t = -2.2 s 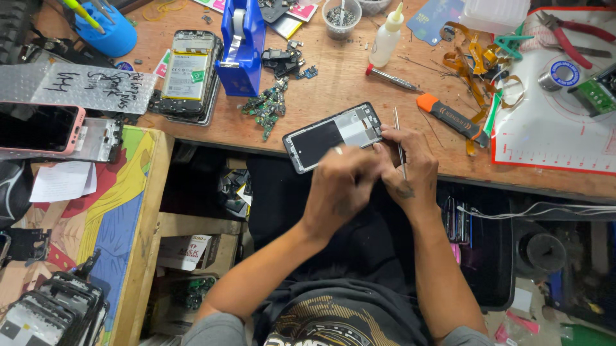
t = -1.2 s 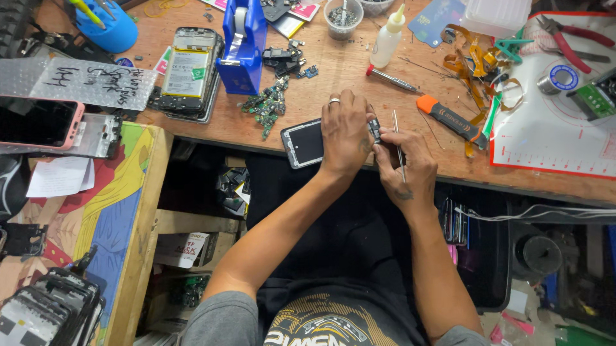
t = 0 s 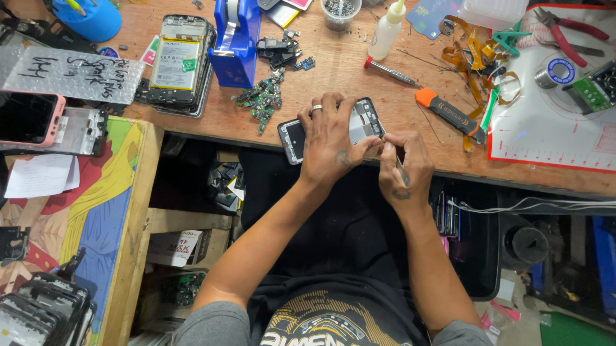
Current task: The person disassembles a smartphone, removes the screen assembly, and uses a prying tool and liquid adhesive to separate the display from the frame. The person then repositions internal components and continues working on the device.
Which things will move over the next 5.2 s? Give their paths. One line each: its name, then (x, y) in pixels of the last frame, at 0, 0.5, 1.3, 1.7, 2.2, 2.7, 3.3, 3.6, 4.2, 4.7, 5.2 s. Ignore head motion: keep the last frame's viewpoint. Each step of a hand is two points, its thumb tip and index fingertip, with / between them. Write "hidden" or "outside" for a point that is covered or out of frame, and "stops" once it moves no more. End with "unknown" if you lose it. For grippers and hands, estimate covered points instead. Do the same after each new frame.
opened smartphone frame: (331, 132) (330, 135) (332, 133) (334, 136) (342, 134) (345, 130) (335, 112) stops
metal tweezers: (396, 159) (392, 145) (402, 165) (401, 156) (417, 150) (414, 156) (403, 173) (401, 172) (393, 156) (402, 174) (402, 167)
left hand: (380, 144)/(357, 98) (373, 146)/(356, 103) (381, 146)/(356, 101) (380, 148)/(359, 103) (379, 164)/(378, 109) (397, 148)/(370, 108) (361, 145)/(358, 97) (355, 122)/(335, 91) stops
right hand: (391, 143)/(390, 137) (384, 125)/(385, 122) (400, 155)/(400, 150) (395, 139)/(396, 135) (410, 137)/(410, 132) (408, 145)/(410, 139) (395, 159)/(396, 154) (395, 157)/(395, 152) (385, 140)/(386, 137) (395, 159)/(396, 155) (394, 150)/(395, 147)

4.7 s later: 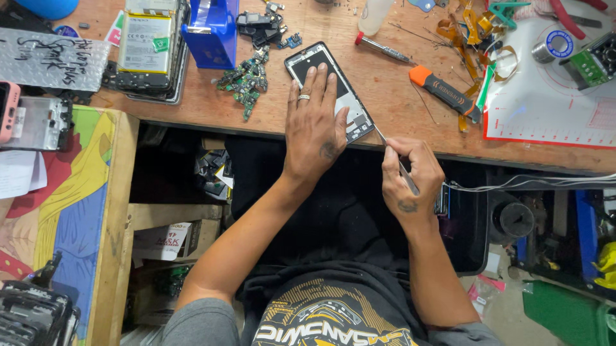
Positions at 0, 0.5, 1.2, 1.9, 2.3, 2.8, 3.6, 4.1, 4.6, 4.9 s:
opened smartphone frame: (329, 93) (327, 92) (329, 90) (343, 100) stops
metal tweezers: (398, 161) (398, 153) (398, 136) (394, 153) (391, 145) (389, 136) (387, 131) (389, 133) (383, 140) (382, 130)
left hand: (346, 110)/(331, 75) (345, 106)/(330, 73) (346, 106)/(333, 71) (355, 112)/(344, 77) stops
right hand: (390, 146)/(392, 141) (389, 136)/(390, 132) (385, 122)/(384, 115) (389, 139)/(391, 136) (386, 130)/(388, 129) (383, 119)/(384, 120) (380, 115)/(381, 116) (383, 116)/(385, 117) (377, 125)/(380, 122) (376, 113)/(379, 115)

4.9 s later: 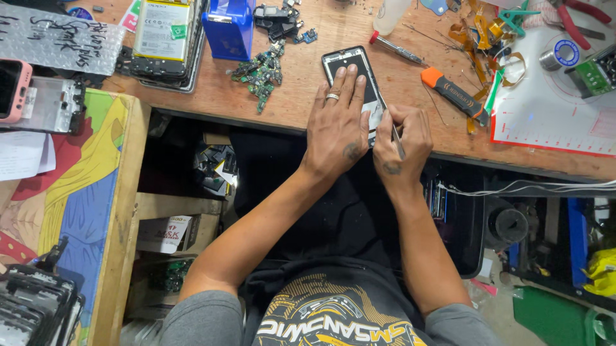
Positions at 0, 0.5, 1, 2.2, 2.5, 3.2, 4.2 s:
metal tweezers: (393, 129) (398, 132) (397, 127) (403, 141) (398, 130) (402, 152) (425, 141)
left hand: (366, 111)/(358, 74) (366, 114)/(360, 78) (367, 117)/(361, 79) (368, 114)/(362, 79) (368, 115)/(362, 79) (365, 114)/(361, 80) (338, 116)/(332, 94)
right hand: (387, 112)/(390, 114) (392, 118)/(396, 117) (391, 112)/(394, 112) (396, 127)/(399, 126) (392, 114)/(394, 114) (397, 138)/(400, 139) (410, 139)/(412, 135)

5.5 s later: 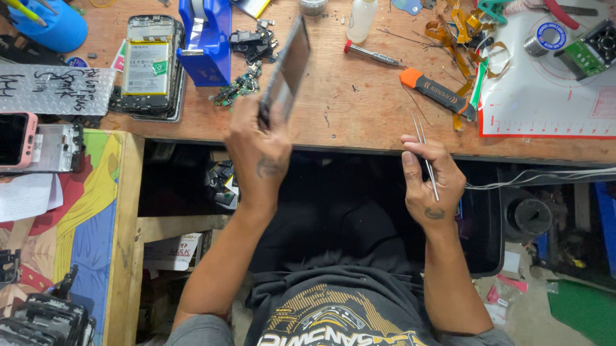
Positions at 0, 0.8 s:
opened smartphone frame: (286, 73) (438, 136)
metal tweezers: (425, 159) (474, 175)
left hand: (276, 106)/(270, 100) (353, 146)/(334, 111)
right hand: (407, 152)/(411, 146) (445, 159)/(466, 154)

